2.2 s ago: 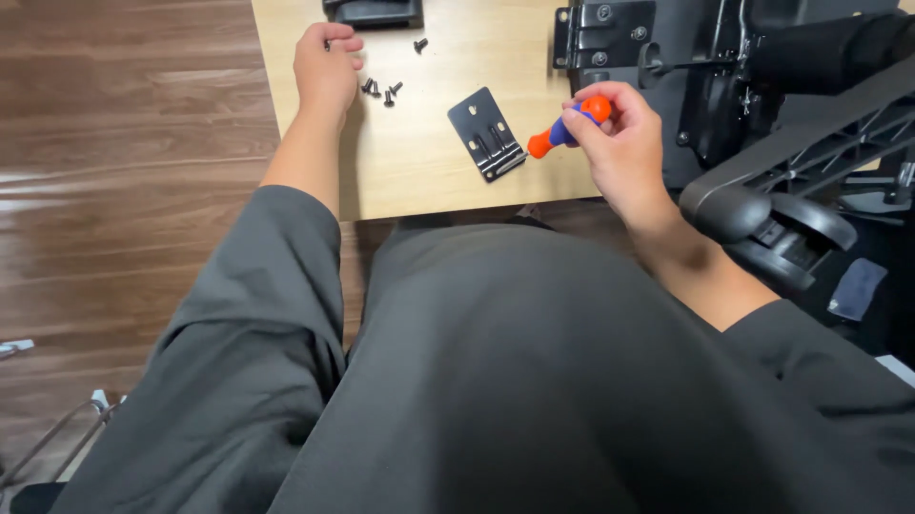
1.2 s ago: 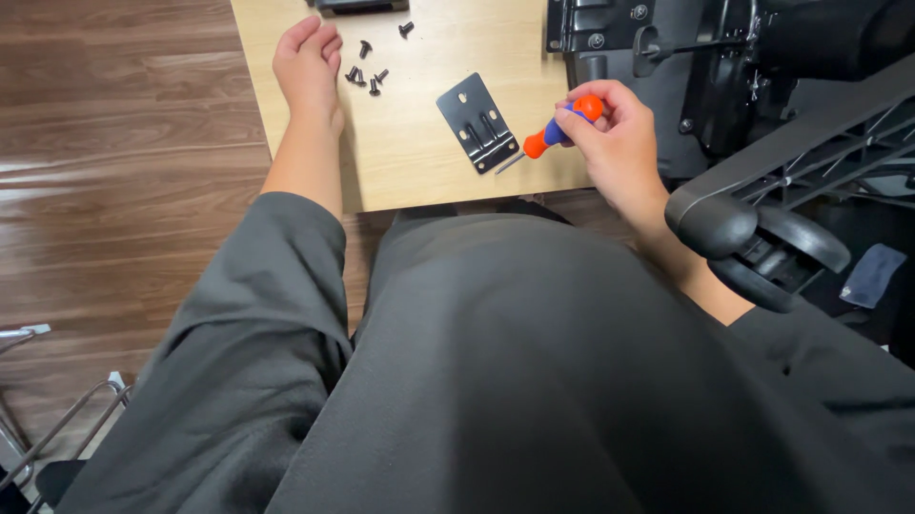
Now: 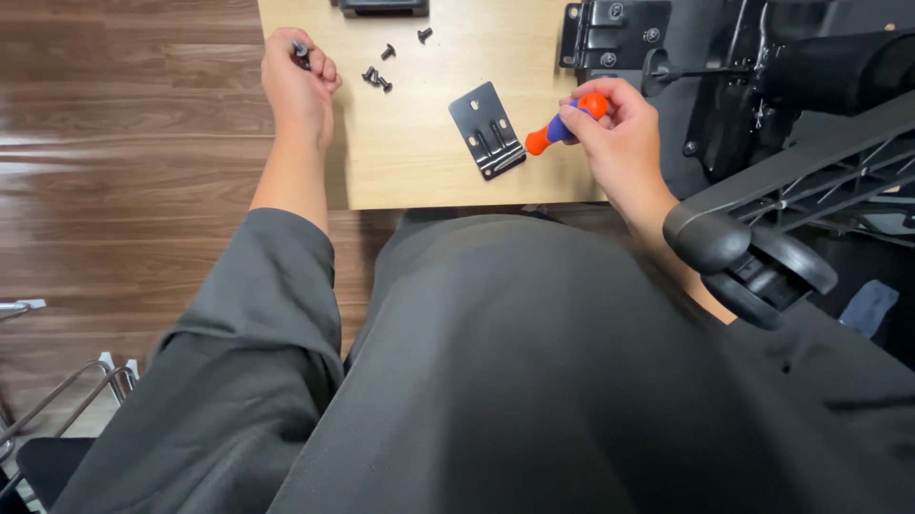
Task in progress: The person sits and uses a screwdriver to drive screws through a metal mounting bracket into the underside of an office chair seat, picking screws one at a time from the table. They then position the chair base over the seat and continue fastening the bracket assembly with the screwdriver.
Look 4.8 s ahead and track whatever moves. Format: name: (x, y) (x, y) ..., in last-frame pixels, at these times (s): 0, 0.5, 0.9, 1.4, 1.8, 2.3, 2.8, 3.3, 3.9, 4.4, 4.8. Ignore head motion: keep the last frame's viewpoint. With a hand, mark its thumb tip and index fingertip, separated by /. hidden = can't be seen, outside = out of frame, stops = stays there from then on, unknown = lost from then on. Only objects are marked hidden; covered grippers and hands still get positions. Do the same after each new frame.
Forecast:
orange and blue screwdriver: (560, 128) (559, 128) (556, 130) (561, 133) (584, 132) (610, 133) (599, 128) (578, 124) (567, 123) stops
handful of small black screws: (300, 54) (340, 65) (368, 72) (366, 68) (395, 73) (434, 80) (476, 87) (436, 83) (391, 78) (402, 80) (411, 81)
left hand: (287, 36)/(302, 46) (363, 81)/(362, 90) (386, 86)/(373, 95) (376, 81)/(380, 82) (466, 67)/(479, 56) (510, 47)/(519, 72) (468, 61)/(493, 68) (375, 93)/(377, 95) (391, 88)/(380, 79) (398, 94)/(393, 84) (419, 90)/(412, 83)
right hand: (567, 108)/(574, 94) (565, 108)/(573, 95) (561, 112)/(570, 97) (566, 117)/(575, 101) (594, 114)/(603, 101) (626, 111)/(629, 108) (611, 106)/(617, 102) (589, 99)/(595, 92) (577, 99)/(586, 92) stops

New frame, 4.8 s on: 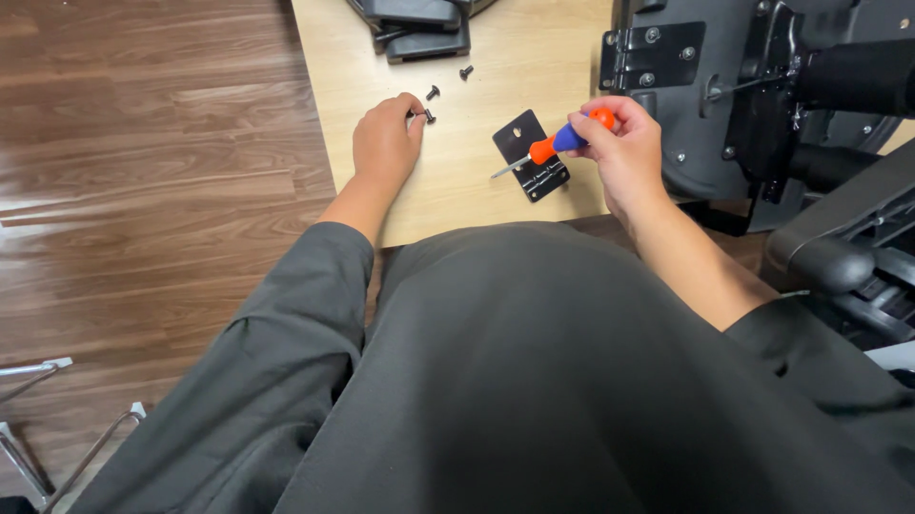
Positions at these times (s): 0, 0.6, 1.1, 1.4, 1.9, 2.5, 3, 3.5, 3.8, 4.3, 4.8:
orange and blue screwdriver: (568, 138) (626, 149) (636, 167) (651, 160) (680, 148) (743, 190) (854, 185) (831, 208) outside outside outside
black metal mounting bracket: (530, 156) (530, 156) (530, 156) (530, 156) (507, 122) (481, 117) (618, 169) outside outside outside outside
handful of small black screws: (415, 113) (559, 109) hidden hidden hidden hidden hidden hidden hidden hidden hidden
left hand: (422, 119)/(416, 113) (557, 110)/(554, 108) (586, 170)/(601, 168) (589, 161)/(607, 168) (525, 137)/(491, 149) (480, 138)/(471, 151) (578, 198)/(581, 209) (831, 155)/(812, 159) outside/(891, 140) outside outside/(911, 65)
right hand: (576, 116)/(584, 109) (642, 122)/(649, 104) (610, 179)/(629, 177) (608, 174)/(625, 172) (646, 148)/(661, 141) (710, 167)/(731, 160) (819, 160)/(814, 152) (867, 106)/(847, 120) outside outside outside

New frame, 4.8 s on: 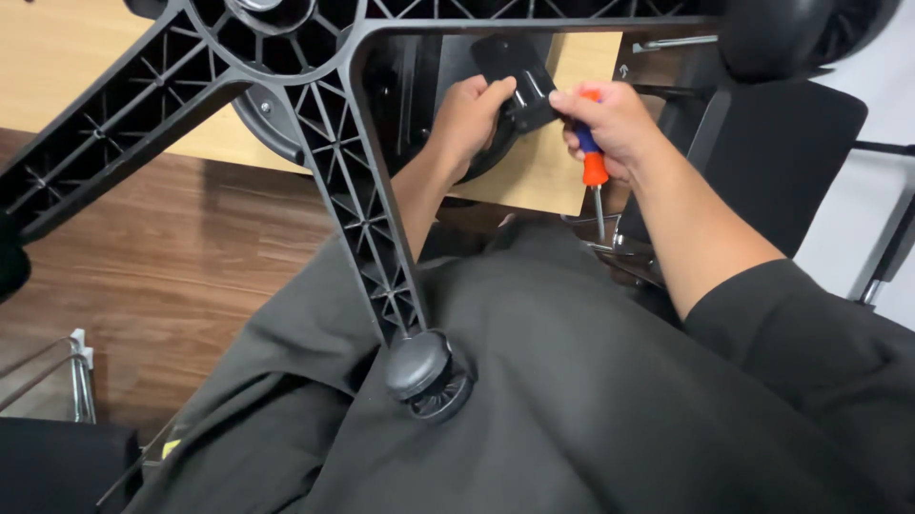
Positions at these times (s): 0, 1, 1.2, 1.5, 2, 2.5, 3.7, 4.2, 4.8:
orange and blue screwdriver: (588, 140) (590, 117) (590, 113) (589, 129) (581, 120) (587, 125) (613, 106) hidden hidden
black metal mounting bracket: (516, 80) (547, 33) (553, 23) (535, 29) (538, 71) (544, 75) (532, 92) hidden hidden
left hand: (509, 78)/(510, 100) (477, 53)/(471, 62) (482, 58)/(470, 40) (489, 83)/(485, 65) (502, 84)/(500, 43) (505, 90)/(503, 45) (492, 89)/(474, 85) (494, 94)/(483, 84) (492, 92)/(484, 82)
right hand: (555, 98)/(562, 111) (543, 78)/(551, 71) (557, 80)/(559, 82) (571, 78)/(568, 84) (555, 85)/(566, 94) (561, 90)/(571, 97) (586, 66)/(590, 72) (503, 78)/(503, 59) (498, 81)/(500, 75)

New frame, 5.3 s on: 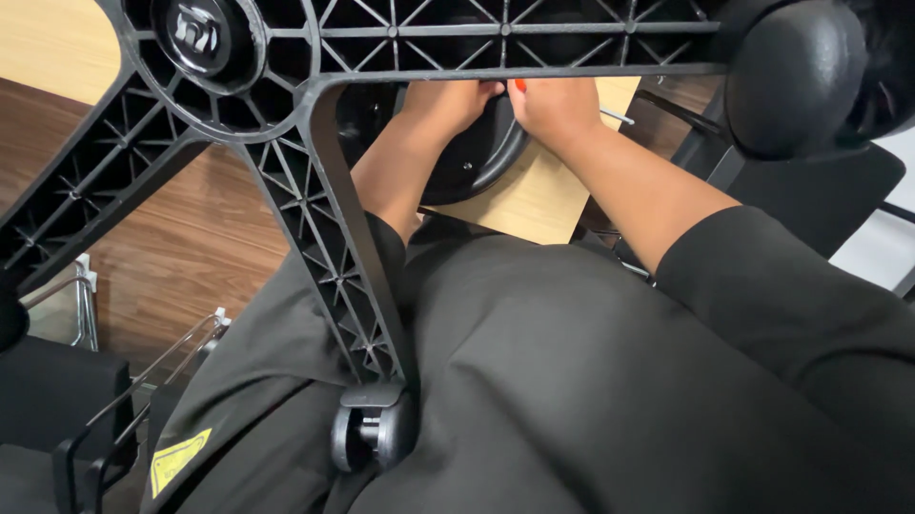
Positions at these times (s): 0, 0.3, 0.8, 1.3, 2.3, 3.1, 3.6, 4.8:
orange and blue screwdriver: (555, 97) (563, 96) (521, 80) hidden hidden (561, 91) hidden (543, 67)
left hand: (498, 84)/(489, 66) (501, 84)/(489, 64) (502, 84)/(489, 67) (502, 80)/(490, 49) (497, 80)/(486, 52) (497, 89)/(479, 48) (499, 97)/(474, 74) (496, 99)/(477, 74)
right hand: (513, 82)/(520, 77) (504, 77)/(515, 71) (506, 78)/(513, 75) (504, 78)/(510, 74) (495, 87)/(501, 72) (562, 61)/(559, 70) (608, 19)/(598, 15) (564, 73)/(572, 80)

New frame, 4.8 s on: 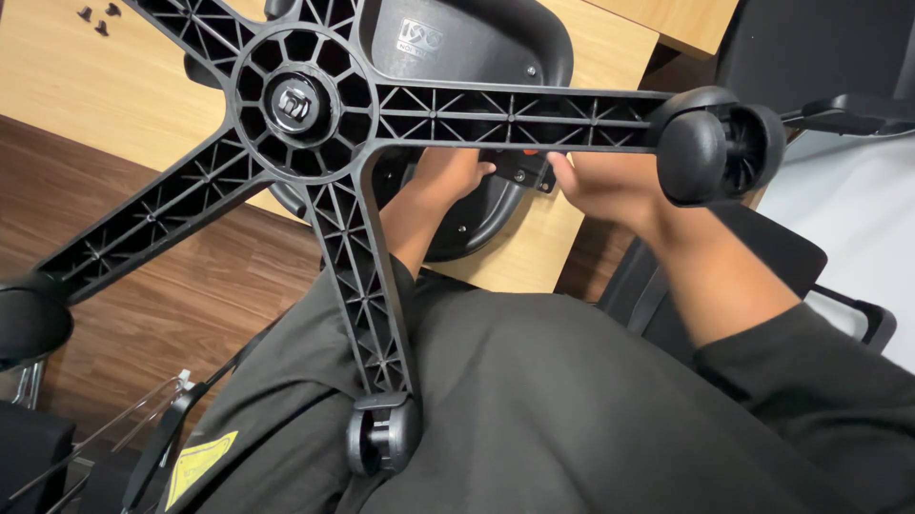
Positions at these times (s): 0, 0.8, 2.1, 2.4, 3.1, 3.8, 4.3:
right hand: (548, 158)/(555, 165) (537, 142)/(541, 137) (539, 120)/(551, 101) (540, 115)/(555, 95) (541, 135)/(545, 113) (536, 135)/(541, 127) (518, 134)/(524, 128)

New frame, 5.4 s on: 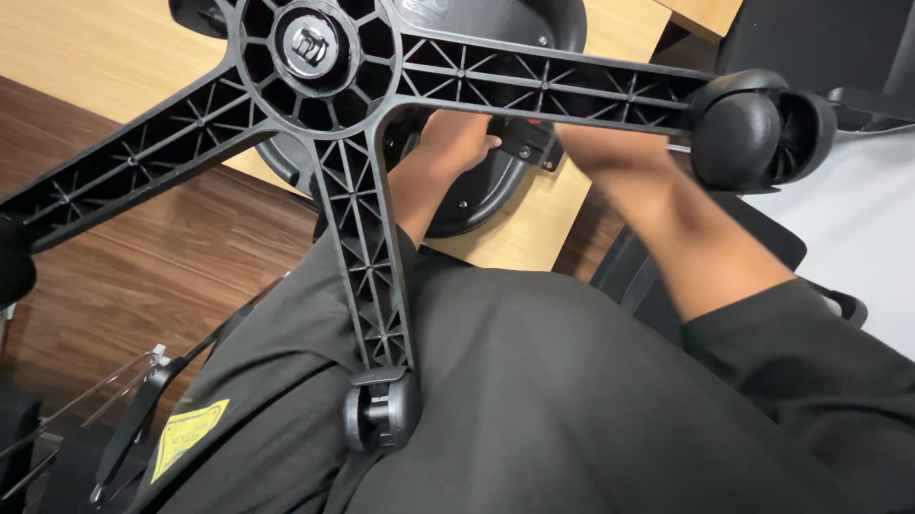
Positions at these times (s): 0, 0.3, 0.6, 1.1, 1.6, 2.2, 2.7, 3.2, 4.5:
right hand: (535, 100)/(539, 100) (543, 115)/(543, 105) (537, 125)/(537, 119) (532, 122)/(529, 113) (533, 112)/(530, 106) (517, 109)/(525, 105) (522, 104)/(530, 98) (524, 112)/(531, 98) (517, 119)/(530, 121)

